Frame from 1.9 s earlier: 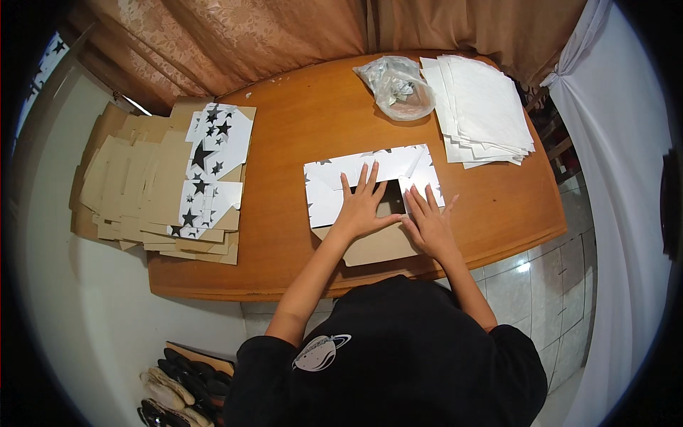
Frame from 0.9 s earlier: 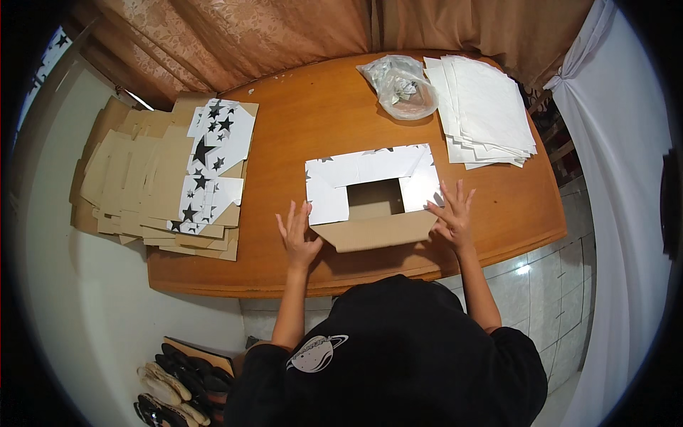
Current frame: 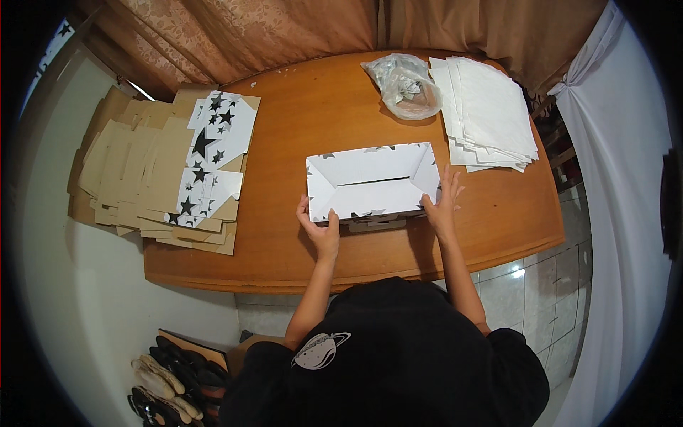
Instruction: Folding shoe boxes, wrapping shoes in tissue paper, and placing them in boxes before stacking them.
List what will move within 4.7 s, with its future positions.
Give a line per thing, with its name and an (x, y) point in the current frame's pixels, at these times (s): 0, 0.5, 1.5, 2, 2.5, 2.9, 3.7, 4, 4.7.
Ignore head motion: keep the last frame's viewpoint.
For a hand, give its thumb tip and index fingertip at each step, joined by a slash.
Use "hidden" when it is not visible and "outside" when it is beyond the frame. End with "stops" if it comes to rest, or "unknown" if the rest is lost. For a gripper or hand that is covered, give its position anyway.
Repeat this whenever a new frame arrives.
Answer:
star-patterned shoe box: (374, 186) (374, 183) (379, 171) (368, 165) (327, 176) (334, 197) (366, 217) stops
white tissue paper sheet: (492, 108) (492, 108) (492, 108) (492, 108) (492, 108) (492, 108) (492, 108) (496, 109) (495, 140)
left hand: (332, 211)/(307, 199) (329, 231)/(300, 214) (355, 202)/(365, 160) (364, 186)/(346, 145) (339, 186)/(325, 150) (379, 235)/(362, 220) (467, 171)/(471, 151) (463, 163)/(465, 143) (470, 137)/(458, 122)
right hand: (423, 196)/(447, 167) (435, 215)/(462, 198) (420, 174)/(439, 148) (370, 224)/(386, 186) (366, 229)/(355, 219) (405, 204)/(397, 209) (475, 157)/(477, 145) (473, 155)/(475, 144) (468, 185)/(471, 181)

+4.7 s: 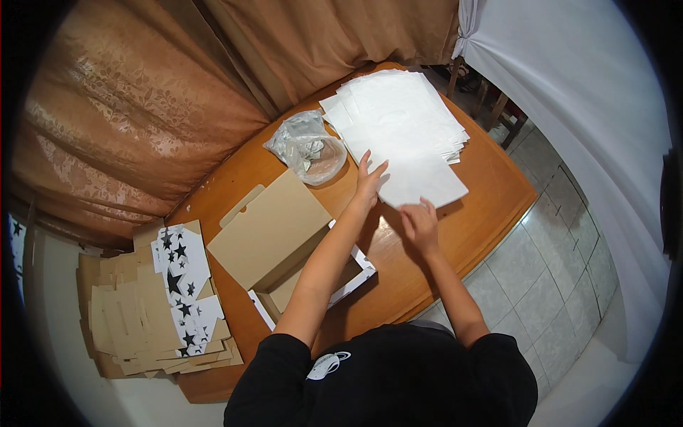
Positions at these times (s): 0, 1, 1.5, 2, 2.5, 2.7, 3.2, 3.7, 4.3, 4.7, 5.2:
white tissue paper sheet: (411, 152) (287, 245) (309, 260) (320, 263) (337, 266) (338, 268) (332, 271) (325, 271) (328, 281) stops
left hand: (386, 163)/(370, 153) (262, 270)/(248, 259) (284, 282)/(264, 270) unknown
right hand: (402, 216)/(403, 211) (327, 226)/(327, 219) (350, 252)/(337, 239) (343, 276)/(319, 255) (360, 305)/(340, 286) (370, 309)/(340, 287) (356, 304)/(337, 288) (321, 225)/(314, 206) (312, 161)/(313, 154) (309, 160)/(316, 159) (321, 163)/(325, 154)

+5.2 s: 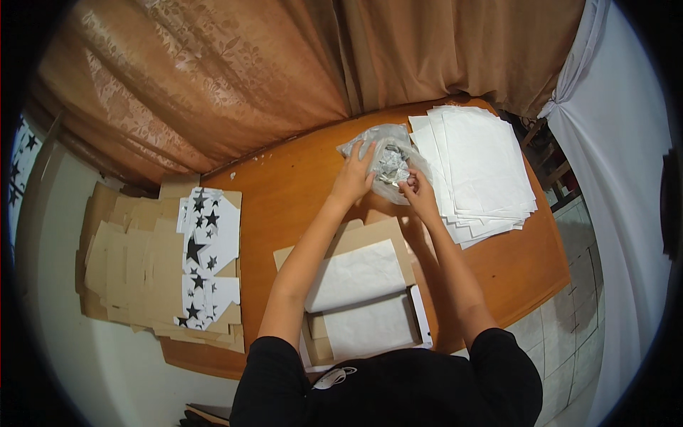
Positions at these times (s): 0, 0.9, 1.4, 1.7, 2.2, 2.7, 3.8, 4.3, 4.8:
white tissue paper sheet: (361, 299) (361, 284) (356, 277) (355, 277) (365, 298) (366, 310) hidden hidden hidden
clear plastic bag of sachets: (388, 161) (387, 175) stops
small silica gel sachet: (411, 181) (347, 338) (347, 338) (347, 338) hidden hidden hidden hidden hidden
left hand: (367, 171)/(375, 143) (305, 300)/(291, 285) (316, 300)/(301, 280) (317, 303)/(312, 291) (308, 308)/(311, 306) (325, 332)/(321, 313) (342, 366)/(311, 332) (339, 347)/(317, 331) (341, 347)/(319, 333)
right hand: (399, 184)/(405, 175) (402, 264)/(414, 240) (407, 264)/(411, 237) (410, 270)/(414, 247) (411, 285)/(402, 289) (418, 323)/(407, 320) (404, 351)/(403, 318) (399, 338)/(397, 322) (400, 335)/(398, 320)

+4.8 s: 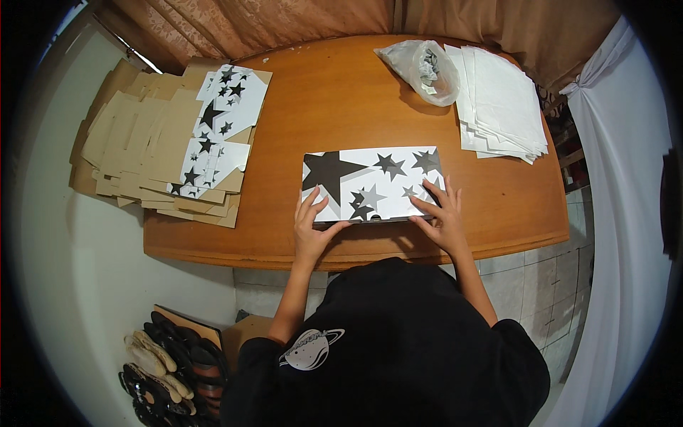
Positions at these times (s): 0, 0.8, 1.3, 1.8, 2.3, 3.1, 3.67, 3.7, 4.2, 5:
star-patterned shoe box: (374, 186) (373, 185) (374, 184) (372, 183) (374, 185) (316, 222) (206, 372) (200, 379) hidden hidden
left hand: (346, 224)/(327, 202) (371, 225)/(369, 220) (357, 209)/(356, 198) (357, 169)/(358, 148) (421, 227)/(441, 164) (342, 274)/(321, 146) (260, 391)/(181, 332) (254, 396)/(176, 341) unknown
right hand: (413, 221)/(414, 202) (381, 225)/(375, 210) (383, 223)/(378, 211) (390, 175)/(379, 158) (448, 217)/(448, 198) (401, 156)/(379, 126) (255, 272)/(199, 306) (246, 280)/(191, 315) unknown

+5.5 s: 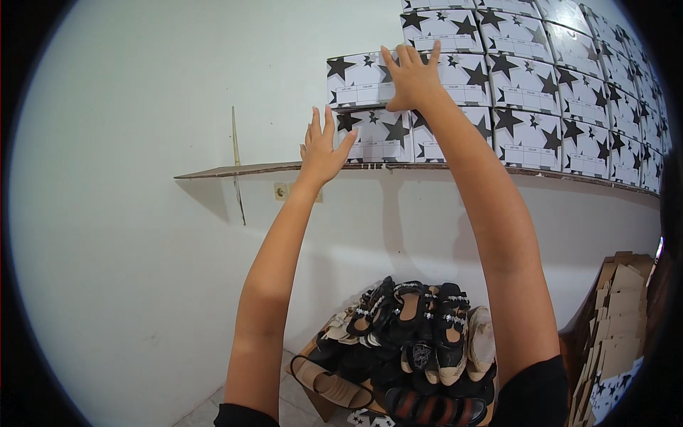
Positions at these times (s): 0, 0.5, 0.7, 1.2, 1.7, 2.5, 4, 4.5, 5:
left hand: (356, 135)/(325, 107) (363, 122)/(326, 109) (358, 121)/(332, 111) (357, 126)/(334, 115) (354, 125)/(338, 109) (450, 350)/(446, 324) (573, 424)/(583, 407) unknown
right hand: (395, 110)/(387, 50) (390, 104)/(389, 77) (389, 105)/(387, 80) (392, 105)/(389, 82) (397, 109)/(391, 85) (455, 348)/(464, 325) outside/(587, 416) unknown

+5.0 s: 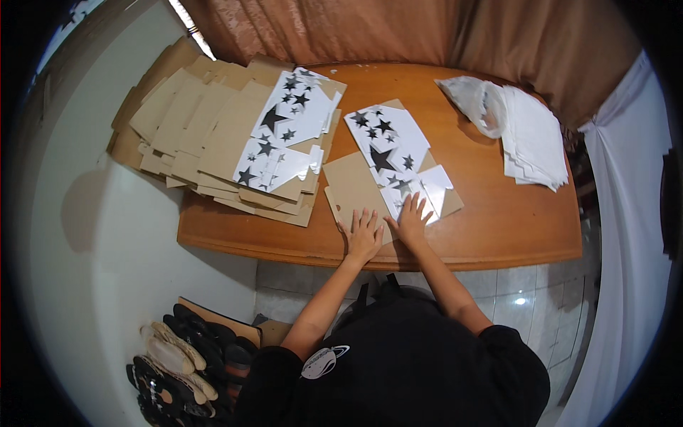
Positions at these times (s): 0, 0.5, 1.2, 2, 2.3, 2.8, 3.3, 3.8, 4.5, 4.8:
star-patterned shoe box: (386, 173) (408, 175) (463, 180) (463, 178) (464, 173) (463, 169) (461, 168) (456, 190) (453, 174) (463, 168)
left hand: (382, 230)/(375, 214) (405, 236)/(399, 217) (401, 187)/(387, 169) (398, 208)/(392, 185) (390, 197)/(387, 182) (399, 197)/(387, 181) (391, 190)/(388, 180) (406, 238)/(388, 223) (397, 199)/(392, 190) (404, 202)/(376, 180)
right hand: (388, 219)/(408, 195) (416, 213)/(419, 191) (485, 212)/(496, 197) (489, 207)/(497, 186) (495, 204)/(497, 181) (497, 195)/(499, 178) (496, 192)/(501, 180) (483, 226)/(492, 211) (488, 199)/(485, 189) (498, 182)/(512, 160)

